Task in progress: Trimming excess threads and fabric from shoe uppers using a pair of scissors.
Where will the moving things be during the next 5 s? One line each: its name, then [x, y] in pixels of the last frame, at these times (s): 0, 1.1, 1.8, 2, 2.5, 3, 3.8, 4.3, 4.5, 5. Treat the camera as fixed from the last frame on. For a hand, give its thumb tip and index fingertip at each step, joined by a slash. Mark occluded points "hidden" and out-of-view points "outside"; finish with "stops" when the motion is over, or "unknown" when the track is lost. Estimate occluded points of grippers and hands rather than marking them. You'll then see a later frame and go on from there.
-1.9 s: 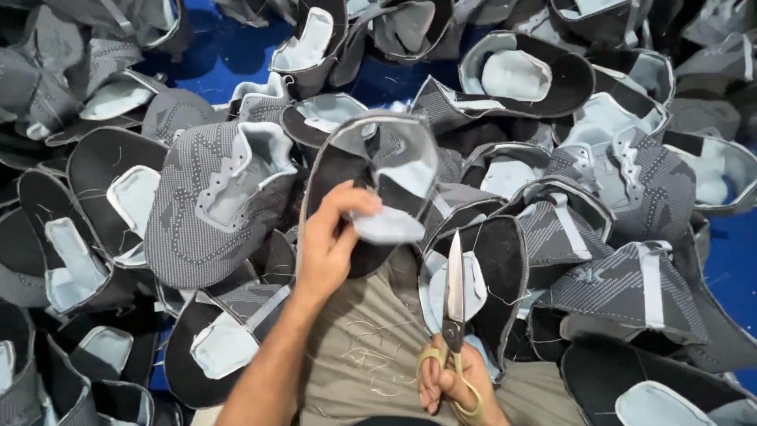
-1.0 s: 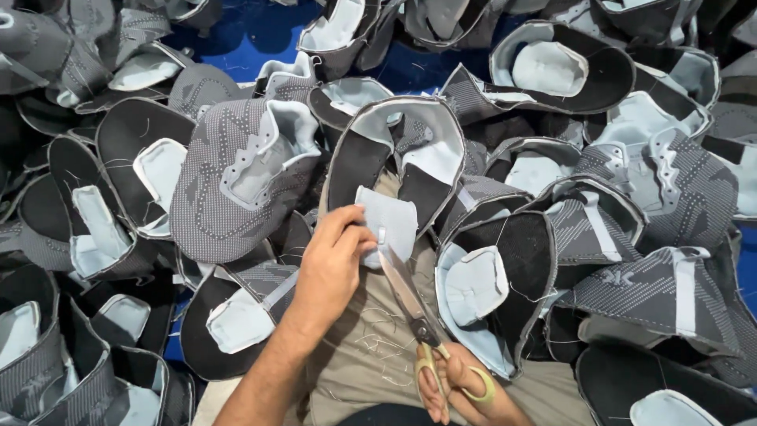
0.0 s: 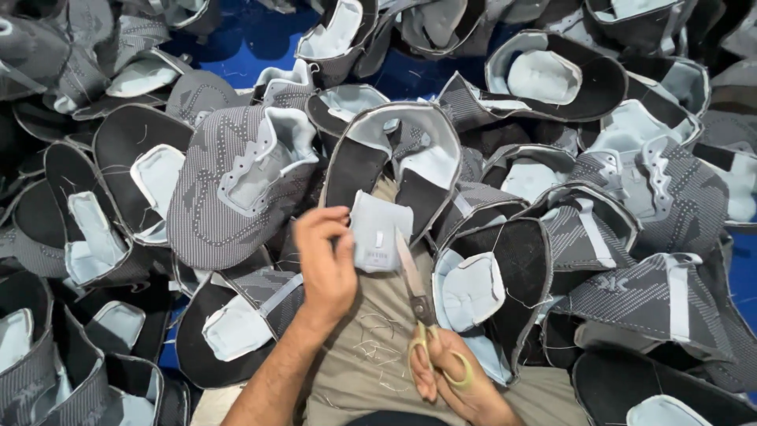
scissors with brass handles: [421, 308] [413, 319] [388, 318] [380, 310] [438, 309] [441, 313] [408, 326] [413, 325] [400, 321] [446, 318]
grey knit shoe upper: [388, 187] [389, 259] [392, 267] [388, 267] [365, 261] [370, 235] [377, 239] [383, 240] [386, 237] [373, 244]
left hand: [349, 234]/[345, 230] [371, 201]/[357, 199] [325, 218]/[322, 218] [326, 219]/[320, 218] [314, 255]/[309, 241] [361, 303]/[363, 298] [349, 232]/[340, 228] [305, 216]/[300, 220] [327, 223]/[320, 225] [397, 223]/[400, 197]
right hand: [436, 335]/[424, 361] [403, 348]/[412, 360] [423, 361]/[395, 370] [414, 345]/[383, 364] [447, 361]/[428, 360] [433, 357]/[429, 359] [447, 358]/[411, 375] [447, 358]/[421, 375] [437, 345]/[419, 370] [475, 373]/[437, 370]

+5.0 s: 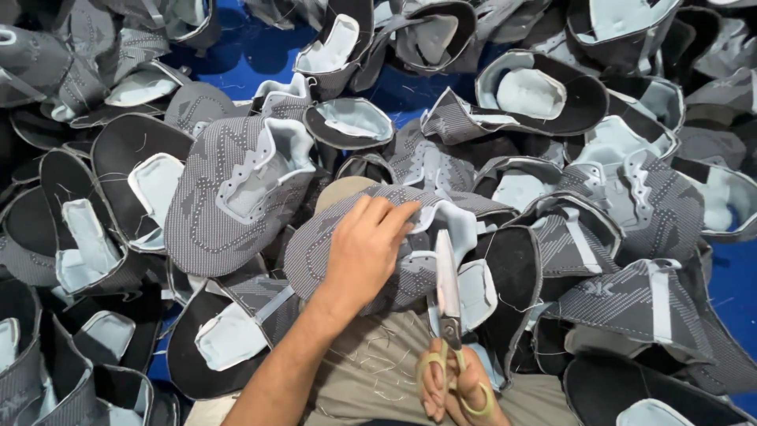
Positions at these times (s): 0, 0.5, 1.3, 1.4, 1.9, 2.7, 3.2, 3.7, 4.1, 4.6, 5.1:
scissors with brass handles: [450, 325] [434, 310] [424, 337] [435, 345] [452, 332] [447, 338] [557, 407] outside outside [738, 311] [752, 396]
grey knit shoe upper: [384, 248] [383, 250] [375, 247] [371, 237] [385, 226] hidden hidden hidden hidden hidden hidden
bunch of grey shoe uppers: [570, 270] [570, 270] [570, 270] [570, 270] [570, 270] [570, 270] [570, 270] [557, 277] [541, 279] [506, 211] [494, 232]
left hand: [409, 230]/[413, 205] [398, 226]/[397, 223] [327, 229]/[315, 211] [322, 241]/[308, 223] [363, 258]/[347, 229] [378, 238]/[371, 216] [519, 161]/[525, 124] [475, 230]/[451, 198] [468, 229]/[463, 191] [384, 115]/[400, 63] [412, 146]/[417, 132]
right hand: [479, 381]/[439, 378] [465, 347]/[430, 364] [435, 381]/[428, 388] [446, 390]/[429, 381] [449, 371]/[441, 379] [442, 379]/[432, 376] unknown

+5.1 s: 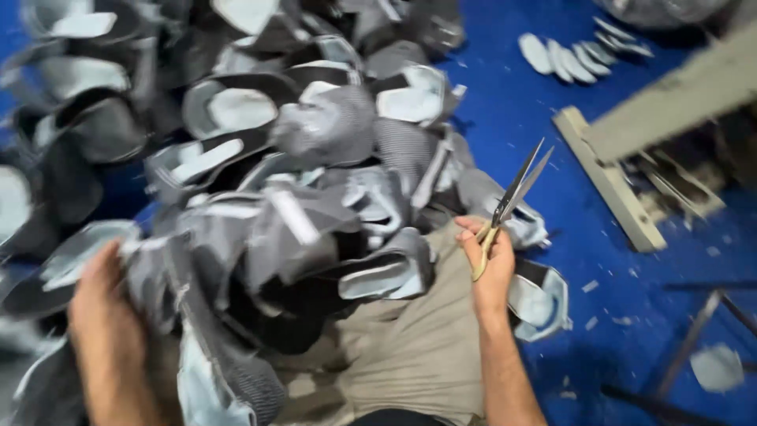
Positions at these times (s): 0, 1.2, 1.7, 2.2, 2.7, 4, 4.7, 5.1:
scissors with brass handles: [499, 217] [577, 206] [615, 319] [622, 328] [622, 324] [633, 314] [311, 274] [288, 243]
bunch of grey shoe uppers: [278, 254] [357, 243] stops
grey knit shoe upper: [538, 302] [547, 263] [548, 306] [530, 306] [629, 163] [173, 275] [191, 193] [155, 229]
grey knit shoe upper: [503, 204] [503, 204] [503, 204] [501, 210] [538, 151] outside [130, 350] [130, 350]
left hand: [105, 270]/[115, 245] [307, 302]/[309, 275] [579, 287]/[598, 230] [548, 252]/[543, 247] [589, 178]/[578, 165] [99, 324]/[70, 324] [114, 208]/[84, 198] [157, 289]/[56, 273]
right hand: [469, 233]/[476, 228] [568, 227]/[582, 225] [598, 311]/[592, 316] [602, 323]/[598, 329] [599, 318]/[595, 326] [594, 312]/[594, 314] [286, 302]/[301, 298] [282, 279]/[296, 282]

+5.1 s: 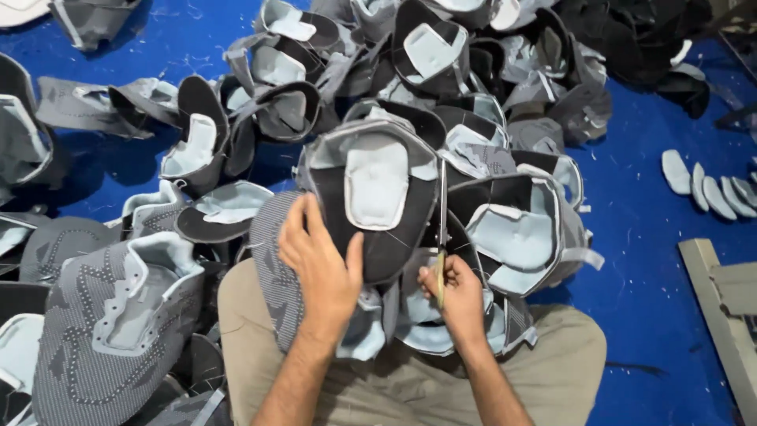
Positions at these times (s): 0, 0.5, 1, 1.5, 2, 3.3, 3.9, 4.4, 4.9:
scissors with brass handles: [441, 243] [479, 379] [488, 360] [461, 349] [516, 337] [458, 360] [445, 338] [425, 319] [423, 302]
grey knit shoe upper: [373, 192] [371, 194] [371, 194] [371, 194] [371, 194] [382, 193] [380, 192] [368, 180] [379, 219]
left hand: [359, 236]/[315, 196] [465, 284]/[470, 258] [456, 273]/[457, 269] [451, 267]/[453, 261] [514, 235]/[516, 229] [421, 259]/[435, 248] [402, 250]/[403, 242] [328, 209]/[334, 214] [354, 282]/[359, 281]
right hand: [426, 270]/[433, 277] outside/[461, 420] [501, 400]/[477, 396] [469, 386]/[463, 400] [570, 378]/[508, 390] [511, 397]/[456, 407] [464, 368]/[444, 381] [480, 355]/[429, 381] [446, 347]/[419, 353]

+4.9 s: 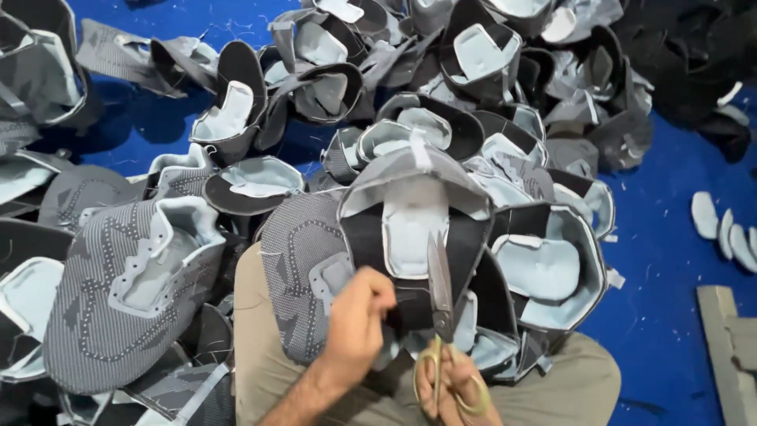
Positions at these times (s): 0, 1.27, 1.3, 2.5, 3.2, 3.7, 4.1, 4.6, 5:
scissors with brass handles: [442, 322] [432, 335] [431, 330] [435, 355] [436, 342] [427, 347] [436, 327] [448, 370] [469, 378]
grey knit shoe upper: [414, 231] [424, 228] [424, 227] [423, 260] [426, 256] [431, 258] [430, 258] [438, 257] [445, 249]
left hand: [381, 293]/[387, 293] [396, 253]/[393, 251] [394, 253]/[391, 253] [402, 283]/[407, 238] [403, 241]/[405, 231] [425, 255]/[439, 240] [413, 230]/[410, 227] [379, 256]/[385, 241] [406, 267]/[424, 254]
right hand: [462, 373]/[430, 372] [475, 379]/[432, 392] [469, 371]/[433, 384] [426, 393]/[419, 398] [476, 388]/[429, 398] [445, 393]/[421, 405] [462, 362]/[426, 378] [444, 410]/[433, 403] outside/[445, 418]

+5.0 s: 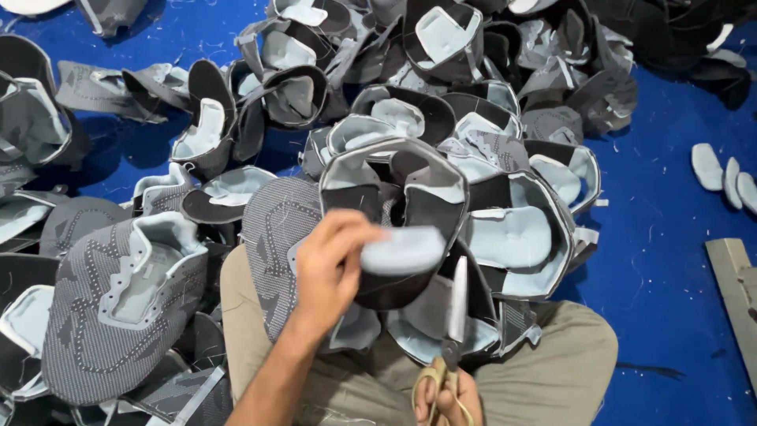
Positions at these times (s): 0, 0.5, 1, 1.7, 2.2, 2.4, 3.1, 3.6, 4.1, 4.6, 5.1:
scissors with brass handles: [451, 349] [428, 375] [436, 364] [450, 387] [435, 381] [437, 388] [440, 357] [444, 356] [458, 370] [389, 380] [370, 348]
grey knit shoe upper: [394, 222] [394, 219] [394, 220] [392, 219] [394, 221] [394, 221] [401, 230] [397, 213] [340, 202] [314, 209] [304, 235]
left hand: [365, 247]/[377, 231] [379, 306]/[349, 245] [371, 271]/[363, 265] [381, 295]/[371, 281] [381, 290]/[368, 281] [380, 289]/[368, 282] [352, 247]/[353, 226] [393, 278]/[364, 224] [292, 258]/[281, 233] [282, 278]/[252, 249] [303, 312]/[269, 282]
right hand: [448, 398]/[433, 391] outside/[425, 419] [479, 405]/[439, 390] [475, 425]/[442, 418] outside outside [448, 404]/[434, 402] [442, 403]/[436, 408] [438, 411]/[438, 410] outside/[392, 409] [348, 389]/[387, 359]

